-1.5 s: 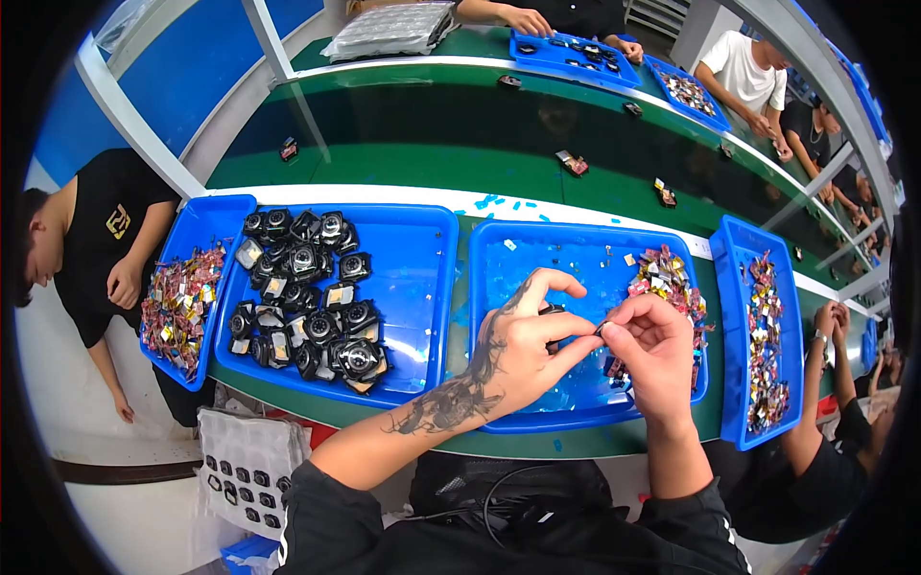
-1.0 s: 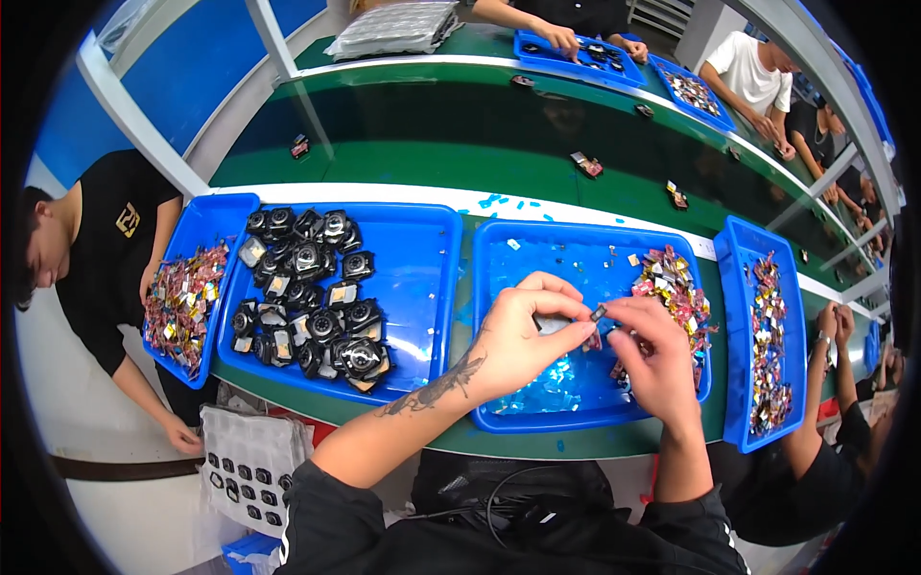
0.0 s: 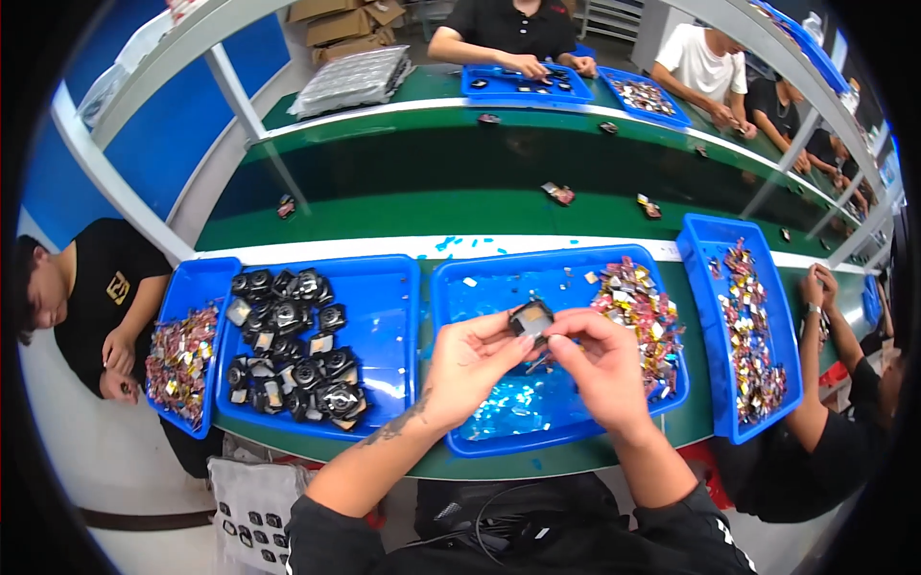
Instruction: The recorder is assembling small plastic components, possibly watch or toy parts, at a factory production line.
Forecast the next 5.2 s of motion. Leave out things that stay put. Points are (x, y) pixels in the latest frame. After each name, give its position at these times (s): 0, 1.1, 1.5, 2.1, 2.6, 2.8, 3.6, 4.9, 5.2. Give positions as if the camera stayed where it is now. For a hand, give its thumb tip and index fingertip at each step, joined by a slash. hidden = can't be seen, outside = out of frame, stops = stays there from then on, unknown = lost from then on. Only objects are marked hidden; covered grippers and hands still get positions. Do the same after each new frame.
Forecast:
black plastic housing with screen: (531, 321) (547, 325) (556, 336) (544, 321) (533, 340) (539, 334) (542, 346) (551, 366) (544, 362)
red circuit board with battery: (541, 356) (548, 358) (554, 364) (539, 354) (542, 350) (540, 363) (551, 368) (566, 383) (557, 369)
left hand: (527, 341)/(535, 309) (541, 352)/(549, 319) (541, 359)/(555, 330) (527, 340)/(533, 304) (527, 351)/(559, 320) (529, 360)/(551, 303) (533, 355)/(531, 329) (556, 383)/(557, 370) (554, 384)/(559, 362)
right hand: (553, 341)/(548, 331) (557, 343)/(562, 336) (557, 349)/(586, 343) (522, 369)/(533, 350) (566, 359)/(567, 350) (568, 362)/(576, 359) (568, 377)/(582, 380) (584, 370)/(584, 364) (576, 377)/(587, 359)

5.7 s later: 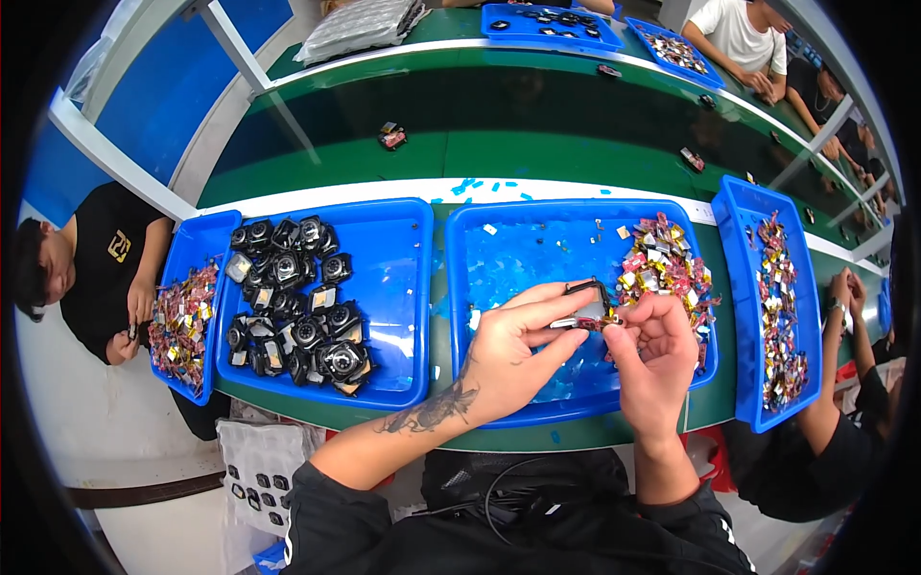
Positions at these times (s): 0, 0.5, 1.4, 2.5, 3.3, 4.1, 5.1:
black plastic housing with screen: (584, 300) (601, 300) (566, 175) (692, 96) stops
red circuit board with battery: (587, 323) (592, 322) (557, 204) (692, 97) stops
black plastic housing with screen: hidden hidden hidden (363, 307) (523, 256) (565, 267) (555, 299)
left hand: (578, 337)/(592, 290) (576, 332)/(589, 294) (481, 343)/(472, 281) (329, 332)/(293, 284) (534, 261)/(526, 243) (597, 326)/(604, 293) (578, 329)/(575, 312)
right hand: (605, 329)/(631, 313) (596, 324)/(624, 319) (606, 203)/(613, 165) (377, 292)/(376, 290) (686, 296)/(691, 288) (629, 316)/(637, 297) (592, 293)/(583, 308)

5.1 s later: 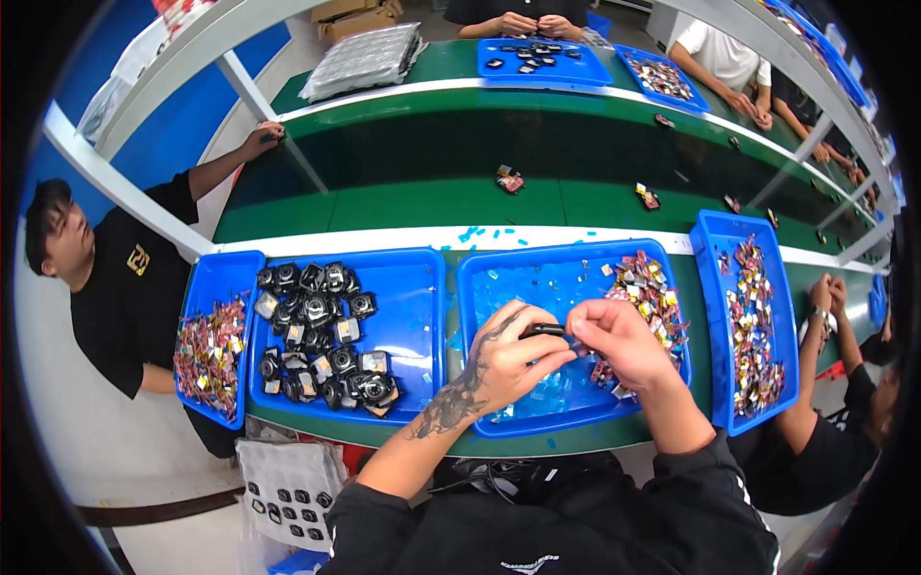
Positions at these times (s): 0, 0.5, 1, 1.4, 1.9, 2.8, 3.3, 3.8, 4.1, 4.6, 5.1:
black plastic housing with screen: (547, 333) (536, 311) (551, 313) (529, 295) (556, 309) (556, 307) (546, 297) (546, 319) (549, 311) stops
red circuit board with battery: (578, 345) (561, 343) (559, 342) (559, 341) (560, 340) (553, 348) (563, 331) (564, 336) (558, 331) stops
left hand: (566, 356)/(563, 344) (554, 338)/(558, 325) (550, 338)/(550, 293) (524, 308)/(531, 277) (545, 327)/(555, 290) (540, 324)/(552, 293) (544, 332)/(561, 307) (550, 339)/(556, 329) (548, 338)/(556, 310) (548, 337)/(559, 308) (550, 335)/(555, 301)
right hand: (576, 329)/(570, 340) (571, 327)/(563, 322) (562, 329)/(556, 323) (574, 321)/(566, 313) (565, 328)/(570, 321) (556, 316)/(578, 306) (574, 331)/(577, 319) (579, 331)/(579, 322) (567, 330)/(583, 304) (567, 326)/(588, 324) (563, 325)/(582, 321)

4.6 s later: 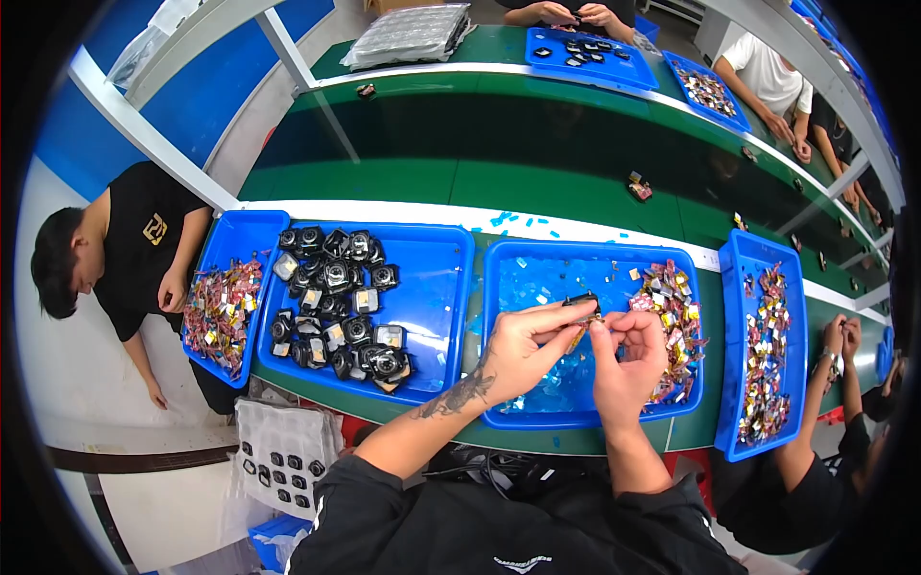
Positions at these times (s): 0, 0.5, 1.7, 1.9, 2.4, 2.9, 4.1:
black plastic housing with lens: hidden hidden hidden hidden (431, 266) (478, 243) (448, 258)
left hand: (572, 333)/(588, 305) (575, 332)/(584, 297) (607, 365)/(641, 341) (619, 403)/(620, 387) (595, 405)/(593, 408) (466, 240)/(475, 219) (440, 247)/(450, 240)

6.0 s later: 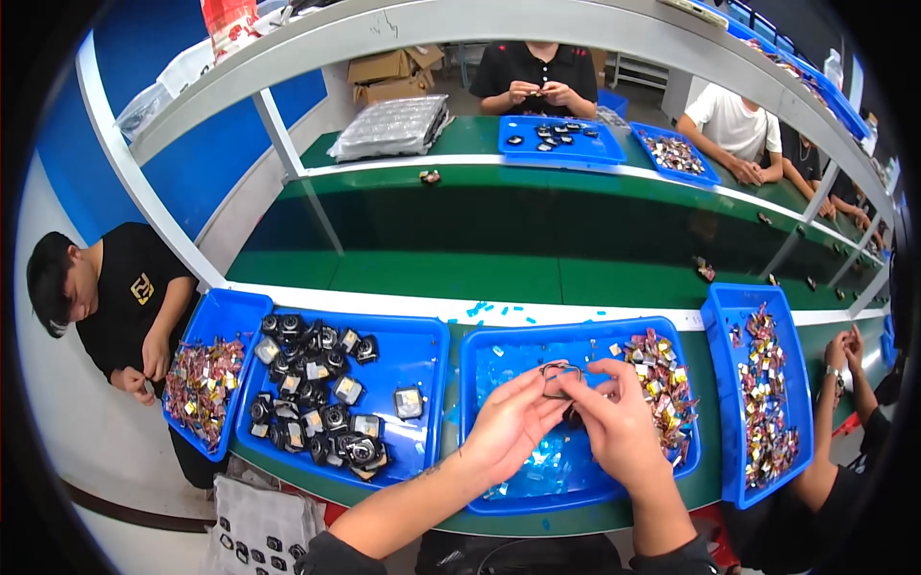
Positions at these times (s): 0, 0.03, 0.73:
left hand: (542, 375)/(566, 366) (540, 375)/(564, 365) (561, 391)/(561, 389)

